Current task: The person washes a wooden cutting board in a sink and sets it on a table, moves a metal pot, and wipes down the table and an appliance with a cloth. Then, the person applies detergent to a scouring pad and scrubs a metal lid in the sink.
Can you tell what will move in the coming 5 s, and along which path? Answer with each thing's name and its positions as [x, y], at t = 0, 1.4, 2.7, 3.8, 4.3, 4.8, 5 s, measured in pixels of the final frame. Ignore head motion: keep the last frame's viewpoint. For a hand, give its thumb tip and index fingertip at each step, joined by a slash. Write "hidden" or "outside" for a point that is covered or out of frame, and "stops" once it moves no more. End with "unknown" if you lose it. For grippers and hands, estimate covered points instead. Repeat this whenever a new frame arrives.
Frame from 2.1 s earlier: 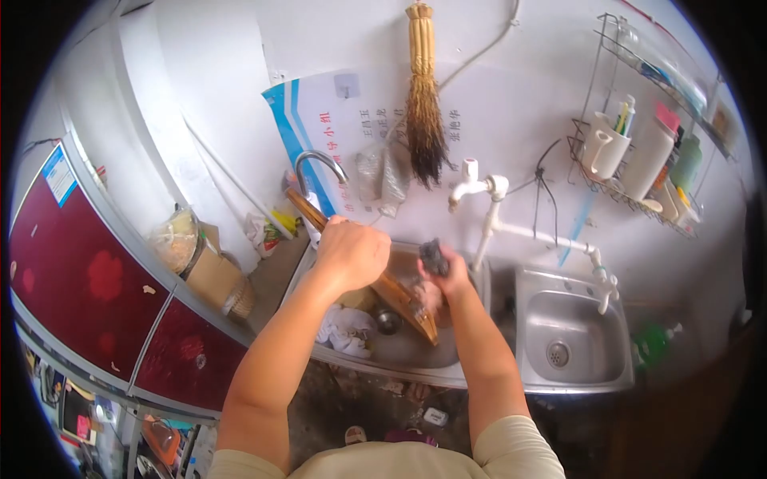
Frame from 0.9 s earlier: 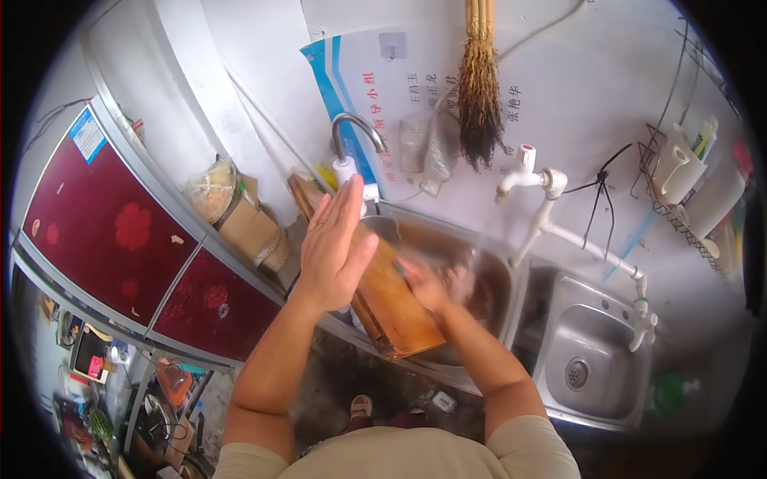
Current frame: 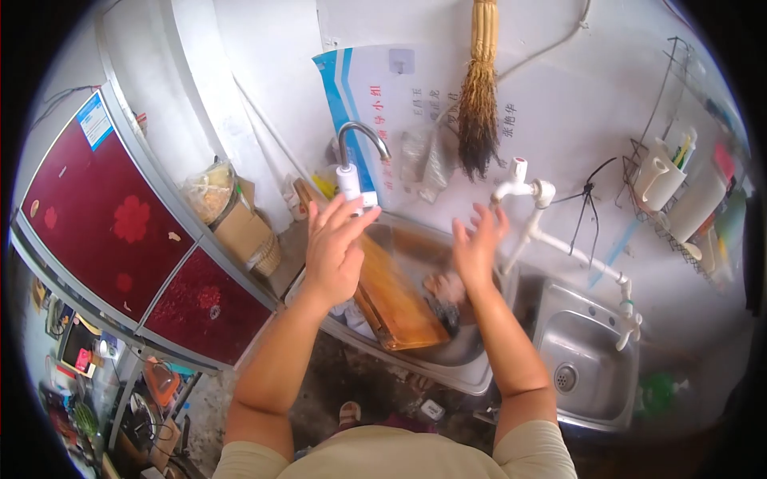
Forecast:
wooden cutting board: [379, 284] [347, 291] [328, 311] [424, 309] [427, 307] [408, 308] [408, 308]
left hand: [351, 245]/[371, 207] [301, 286]/[292, 238] [258, 294]/[259, 266] [377, 251]/[371, 264] [397, 260]/[396, 258] [461, 231]/[480, 239] [470, 239]/[483, 251]
right hand: [458, 222]/[477, 205] [368, 218]/[370, 210] [421, 290]/[425, 288] [528, 357]/[529, 374] [517, 328]/[531, 336] [490, 245]/[487, 243] [480, 232]/[474, 238]

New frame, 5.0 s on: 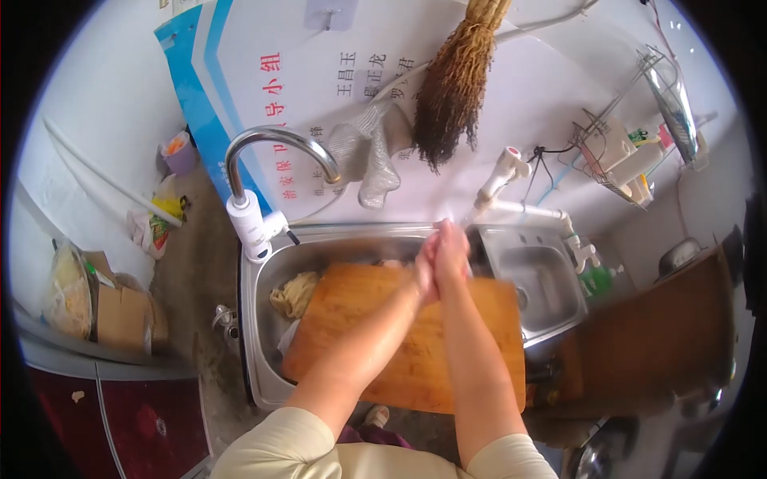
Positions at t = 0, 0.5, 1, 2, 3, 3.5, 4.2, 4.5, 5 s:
wooden cutting board: [410, 336] [410, 336] [387, 345] [400, 356] [408, 359] [429, 370] [465, 435] [465, 445] [441, 433]
left hand: [435, 234]/[455, 242] [413, 248]/[422, 260] [404, 395]/[419, 365] [381, 306]/[386, 285] [313, 320]/[297, 309] [315, 311]/[302, 314] [326, 373]/[313, 369] [331, 368]/[320, 365] [361, 337]/[352, 330]
right hand: [444, 222]/[435, 229] [451, 235]/[437, 238] [433, 337]/[423, 320] [451, 252]/[452, 244] [495, 367]/[498, 357] [529, 384]/[527, 376] [602, 435]/[588, 432] [588, 460]/[577, 456] outside/[492, 473]

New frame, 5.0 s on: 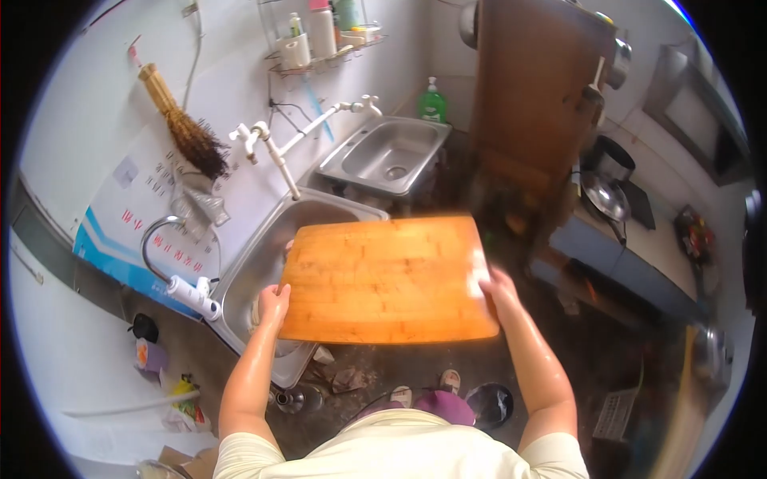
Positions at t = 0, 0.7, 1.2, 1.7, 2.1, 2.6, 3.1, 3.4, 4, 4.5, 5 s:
wooden cutting board: [388, 280] [523, 281] [609, 311] [641, 357] [652, 393] [662, 424] [681, 444] [686, 440] stops
round metal pot lid with black knob: hidden [713, 349] [713, 349] [713, 349] [713, 349] [713, 349] [713, 349] [713, 349] [713, 349] [722, 352] [697, 420]
left hand: [286, 284]/[284, 288] [419, 240]/[421, 235] [584, 237]/[583, 237] [649, 281]/[648, 282] [672, 323]/[672, 326] [688, 362]/[687, 364] [700, 401]/[703, 401] [697, 407]/[700, 411] [713, 324]/[717, 318] [714, 326]/[708, 325] [705, 334]/[703, 335]
right hand: [479, 281]/[476, 268] [596, 321]/[594, 312] [633, 378]/[636, 378] [637, 424]/[638, 429] [638, 451]/[635, 460] [643, 472]/outside unknown

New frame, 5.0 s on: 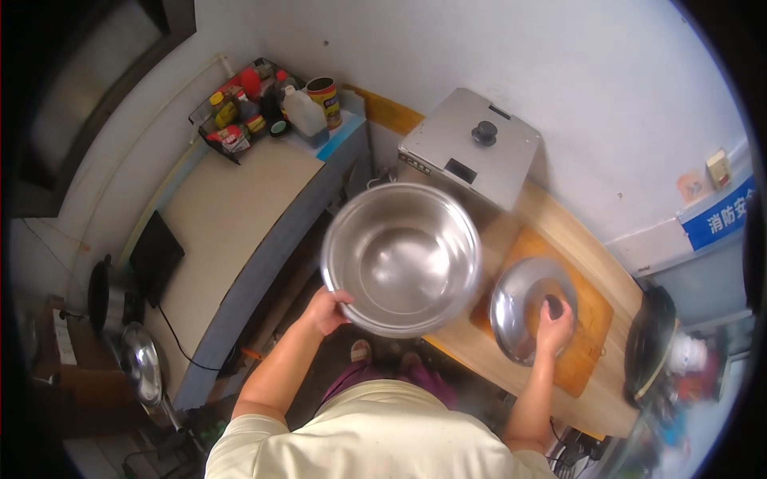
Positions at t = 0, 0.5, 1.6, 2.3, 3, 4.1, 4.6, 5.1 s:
round metal pot lid with black knob: [533, 310] [529, 308] [516, 320] [516, 320] hidden hidden hidden hidden
stainless steel pot: [401, 260] [314, 271] [243, 364] [243, 406] [177, 356] [138, 260] [140, 267] [140, 267]
left hand: [349, 298]/[354, 281] [309, 356]/[321, 330] [209, 428]/[191, 406] [237, 456]/[201, 443] [173, 412]/[165, 401] [169, 382]/[171, 381] [198, 459]/[195, 456] outside
right hand: [547, 303]/[563, 302] [534, 296]/[555, 286] [283, 357]/[279, 346] [254, 384]/[251, 379] [194, 324]/[198, 326] [152, 248]/[156, 252] [174, 413]/[174, 411] outside

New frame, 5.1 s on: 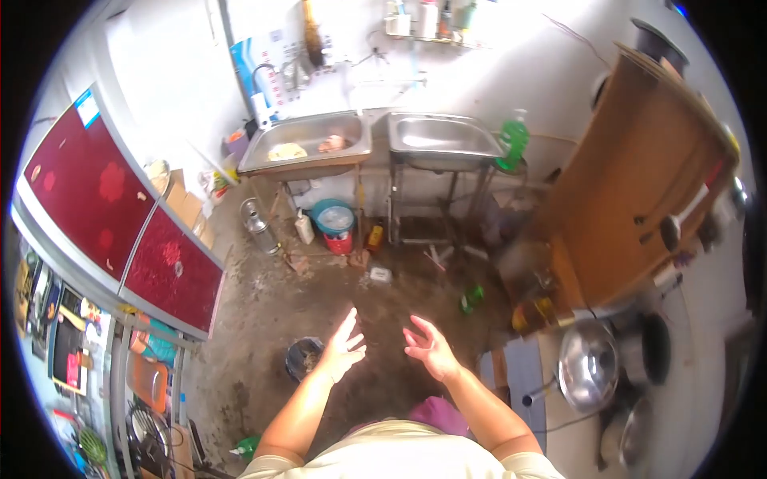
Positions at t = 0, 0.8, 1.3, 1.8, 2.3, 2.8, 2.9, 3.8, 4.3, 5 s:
pink cloth: [333, 144] [333, 144] [333, 144] [326, 141] [302, 128] [305, 131] [304, 126] [306, 140] [283, 124] [224, 269]
left hand: [364, 356]/[353, 310] [305, 165]/[302, 164] [264, 140]/[264, 141] [286, 134]/[291, 143] [303, 133]/[308, 132] [302, 128]/[311, 129] [301, 122]/[309, 125] [307, 148]/[307, 148] [278, 124]/[278, 127] [211, 297]/[202, 304]
right hand: [407, 349]/[415, 318] [343, 150]/[342, 149] [293, 155]/[294, 152] [322, 141]/[324, 139] [292, 130]/[296, 128] [303, 118]/[304, 121] [302, 116]/[301, 120] [305, 127]/[303, 134] [290, 111]/[286, 123] [226, 253]/[216, 254]

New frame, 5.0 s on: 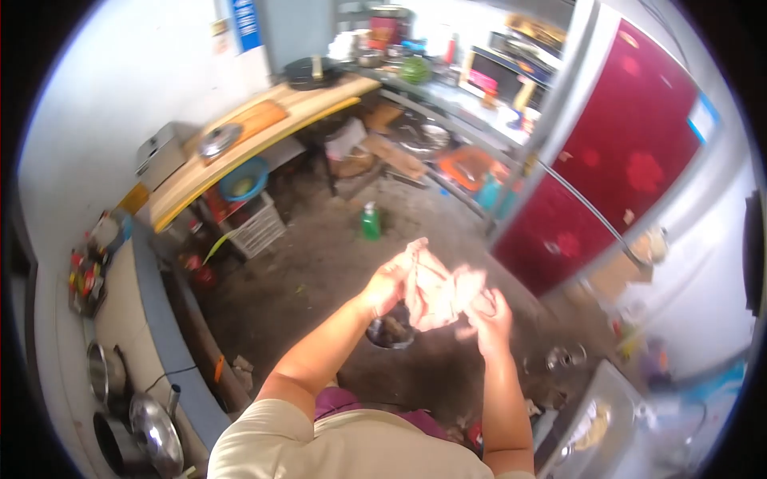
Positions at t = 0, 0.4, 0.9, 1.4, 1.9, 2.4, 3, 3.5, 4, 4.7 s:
pink cloth: [439, 291] [207, 263] [189, 233] [172, 173] [161, 177] [146, 191] [144, 199] [155, 174] [155, 174] [174, 157]
left hand: [410, 258]/[423, 246] [203, 258]/[202, 235] [163, 244]/[160, 239] [151, 195]/[150, 195] [151, 208]/[150, 203] [149, 224]/[148, 221] [151, 234]/[150, 232] [154, 224]/[154, 221] [170, 189]/[161, 188] [185, 170]/[177, 168]
right hand: [465, 304]/[477, 291] [244, 252]/[252, 243] [226, 212]/[225, 203] [198, 152]/[198, 150] [172, 187]/[180, 168] [152, 199]/[147, 195] [153, 221]/[149, 224] [162, 181]/[159, 177] [160, 174]/[160, 175] [221, 123]/[220, 115]

